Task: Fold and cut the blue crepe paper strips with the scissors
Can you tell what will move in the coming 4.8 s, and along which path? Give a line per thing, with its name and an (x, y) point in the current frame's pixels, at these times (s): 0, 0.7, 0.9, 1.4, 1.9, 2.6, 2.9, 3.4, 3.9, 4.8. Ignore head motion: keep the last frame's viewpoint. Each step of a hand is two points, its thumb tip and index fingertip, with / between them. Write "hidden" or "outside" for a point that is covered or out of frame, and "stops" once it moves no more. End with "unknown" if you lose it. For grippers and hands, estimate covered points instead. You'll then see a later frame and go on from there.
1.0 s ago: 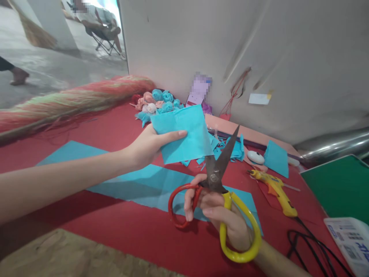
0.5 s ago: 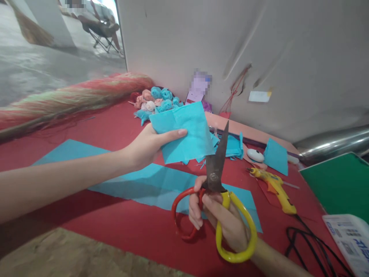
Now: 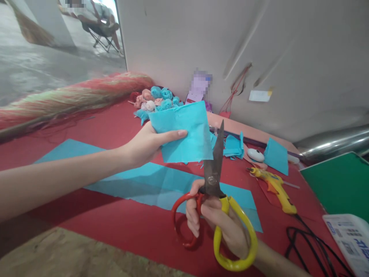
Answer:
scissors with red and yellow handles: (212, 183) (212, 185) (212, 183) (212, 184) (213, 184) (214, 185) (215, 187) (216, 184) (224, 181) (217, 196)
folded blue crepe paper: (184, 133) (184, 136) (185, 139) (186, 140) (187, 145) (187, 146) (187, 153) (188, 155) (185, 150) (197, 156)
left hand: (189, 131)/(190, 121) (191, 135)/(192, 124) (192, 138)/(192, 129) (191, 137)/(193, 127) (192, 143)/(194, 134) (192, 146)/(194, 136) (194, 152)/(195, 144) (193, 154)/(194, 145) (192, 149)/(194, 141) (190, 156)/(194, 150)
right hand: (199, 205)/(191, 197) (203, 200)/(194, 200) (203, 198)/(193, 197) (203, 207)/(192, 197) (206, 194)/(196, 199) (207, 199)/(197, 198) (209, 195)/(195, 196) (212, 191)/(194, 198) (220, 186)/(207, 194) (216, 184)/(214, 176)

